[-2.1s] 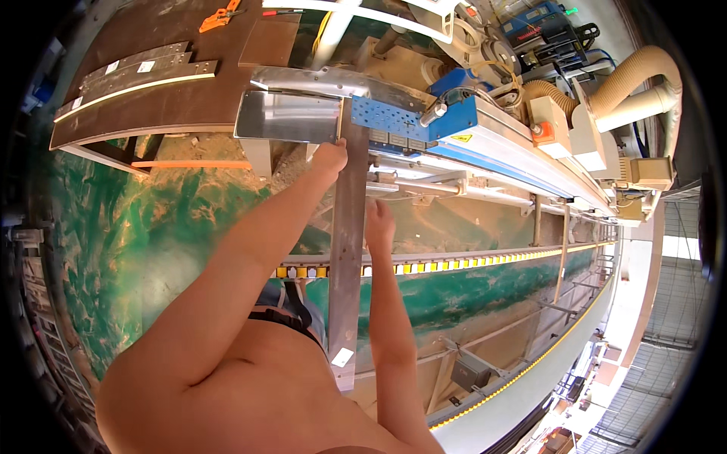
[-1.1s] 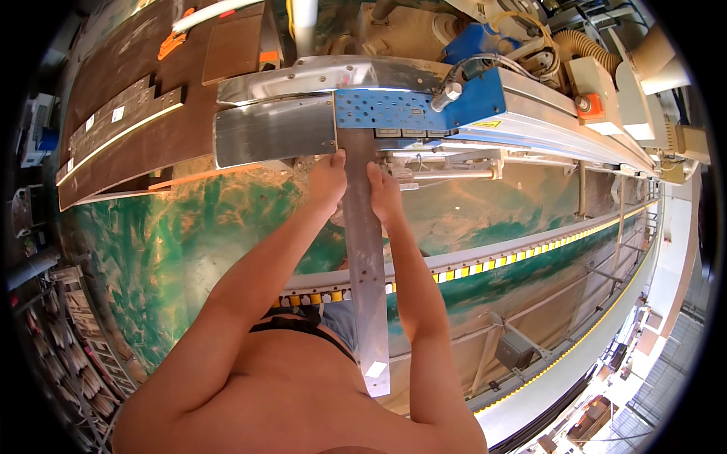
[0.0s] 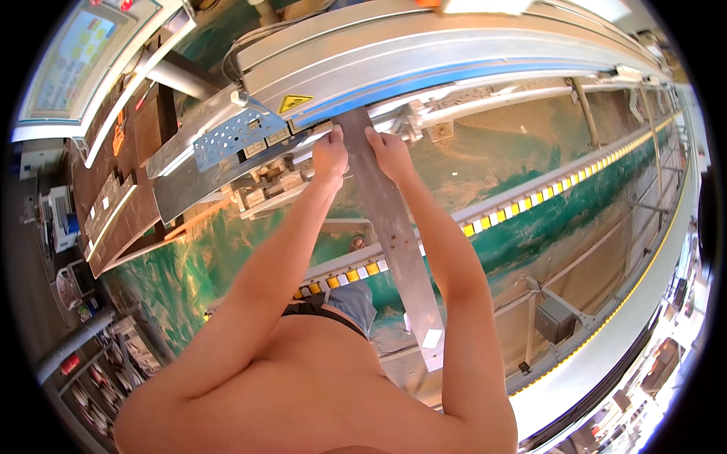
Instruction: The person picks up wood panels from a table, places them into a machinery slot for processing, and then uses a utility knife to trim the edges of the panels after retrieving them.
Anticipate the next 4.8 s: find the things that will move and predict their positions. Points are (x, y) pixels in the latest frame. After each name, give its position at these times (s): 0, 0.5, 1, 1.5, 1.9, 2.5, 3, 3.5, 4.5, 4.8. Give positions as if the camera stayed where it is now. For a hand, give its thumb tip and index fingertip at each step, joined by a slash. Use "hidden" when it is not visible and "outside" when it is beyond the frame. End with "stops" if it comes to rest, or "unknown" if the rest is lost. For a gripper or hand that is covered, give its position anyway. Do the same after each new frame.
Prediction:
long dark wood panel with drilled holes: (392, 233) (486, 282) stops
left hand: (339, 126)/(345, 137) (379, 175)/(376, 188) outside outside outside (146, 228)/(130, 204) (143, 230)/(130, 210) (125, 216)/(124, 212) (125, 212)/(120, 203) (124, 209)/(118, 201)
right hand: (370, 129)/(374, 145) (460, 243)/(452, 244) (350, 291)/(349, 289) (314, 307)/(315, 305) (282, 309)/(284, 307) (275, 373)/(275, 370) (278, 368)/(280, 366) (276, 359)/(277, 356) (281, 354)/(283, 352) (271, 357)/(275, 355)

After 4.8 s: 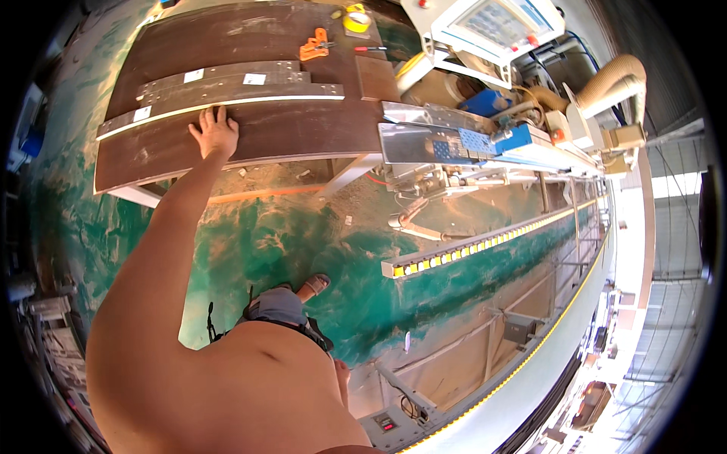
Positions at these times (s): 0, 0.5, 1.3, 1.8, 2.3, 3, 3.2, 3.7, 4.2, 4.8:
left hand: (230, 120)/(221, 106) (229, 119)/(220, 104) (232, 114)/(222, 96) (238, 125)/(235, 104) (240, 129)/(238, 107) (241, 133)/(237, 110) unknown
right hand: (338, 359)/(336, 359) (320, 361)/(319, 361) (319, 357)/(316, 358) (344, 301)/(343, 302) (361, 106)/(362, 93) (352, 114)/(350, 99) (351, 113)/(349, 98) (354, 106)/(347, 90) (392, 240)/(391, 249) (325, 345)/(333, 345)

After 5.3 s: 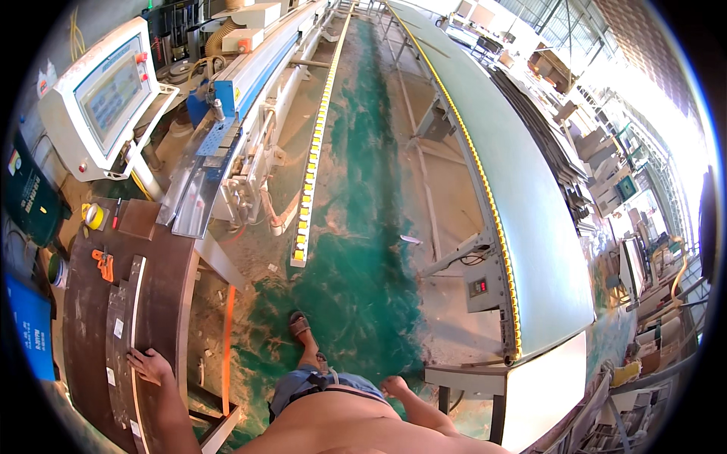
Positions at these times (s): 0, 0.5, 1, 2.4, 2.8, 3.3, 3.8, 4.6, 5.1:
orange edge trimming knife: (104, 264) (104, 264) (104, 264) (104, 264) (104, 264) (104, 264) (104, 264) (115, 263) (439, 294)
right hand: (382, 385)/(382, 388) (371, 356)/(370, 358) (377, 371)/(375, 372) (378, 366)/(377, 368) (377, 366)/(376, 368) (379, 372)/(380, 372) (394, 354)/(393, 355) (374, 361)/(375, 366) (425, 307)/(426, 302)

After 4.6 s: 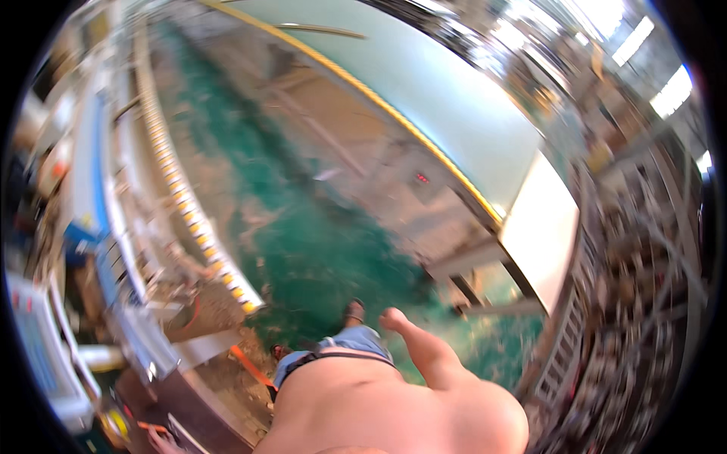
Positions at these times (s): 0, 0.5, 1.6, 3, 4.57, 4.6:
orange edge trimming knife: (152, 429) (406, 245) (449, 312) (462, 367) (512, 323) (512, 322)
long brown wood panel with white label: (321, 30) (321, 30) (321, 30) (519, 244) (499, 269) (499, 269)
left hand: (147, 424)/(143, 418) (384, 263)/(380, 249) (397, 107)/(395, 104) (486, 312)/(494, 316) (525, 259)/(529, 255) (525, 259)/(529, 255)
right hand: (382, 320)/(385, 322) (390, 264)/(387, 252) (442, 328)/(441, 324) (443, 376)/(443, 374) (495, 332)/(494, 333) (495, 332)/(493, 333)

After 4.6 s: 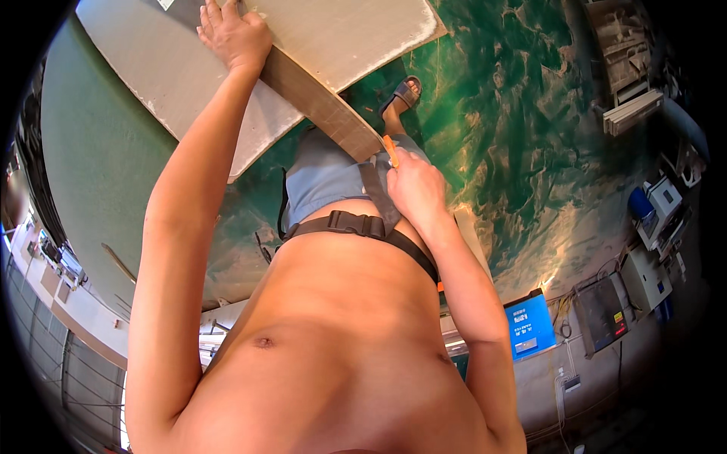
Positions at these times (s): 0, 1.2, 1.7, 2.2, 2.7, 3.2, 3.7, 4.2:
orange edge trimming knife: (391, 151) (431, 155) (408, 146) (405, 130) (402, 135) (400, 134) (398, 138) (397, 139)
long brown wood panel with white label: (278, 70) outside (280, 11) (282, 17) (293, 22) (294, 20) hidden hidden
left hand: (249, 12)/outside outside (312, 23)/outside outside (304, 3)/outside (304, 5)/outside unknown
right hand: (399, 170)/(402, 158) (438, 167)/(436, 161) (416, 164)/(417, 154) (411, 147)/(415, 141) (406, 150)/(412, 145) (405, 150)/(408, 146) (404, 157)/(408, 148) (401, 158)/(407, 151)

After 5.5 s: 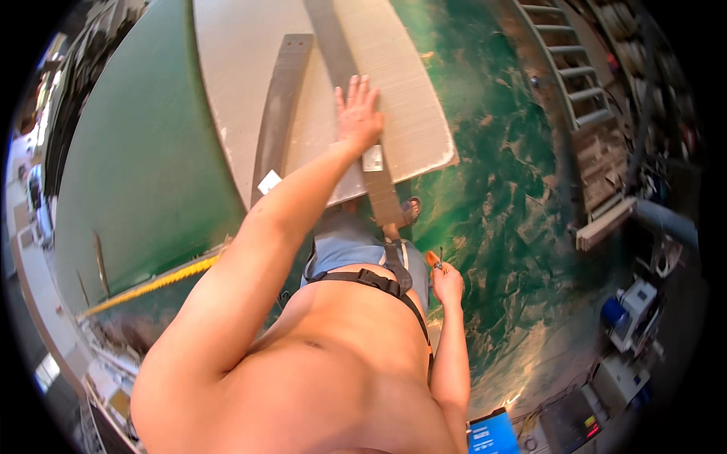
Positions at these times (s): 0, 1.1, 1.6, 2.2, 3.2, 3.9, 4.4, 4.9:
orange edge trimming knife: (435, 261) (376, 344) (393, 430) hidden hidden hidden hidden hidden
long brown wood panel with white label: (350, 91) (358, 107) (348, 89) (334, 67) stops
short brown wood strip with pale edge: hidden hidden hidden hidden outside outside outside (606, 16)
left hand: (379, 113)/(377, 91) (323, 94)/(367, 99) (324, 99)/(345, 84) (374, 244)/(375, 229) (461, 111)/(454, 107) outside outside outside
right hand: (440, 269)/(439, 269) (380, 342)/(374, 342) (388, 436)/(393, 431) (418, 442)/(422, 441) (533, 227)/(531, 226) outside outside (567, 27)/(562, 29)

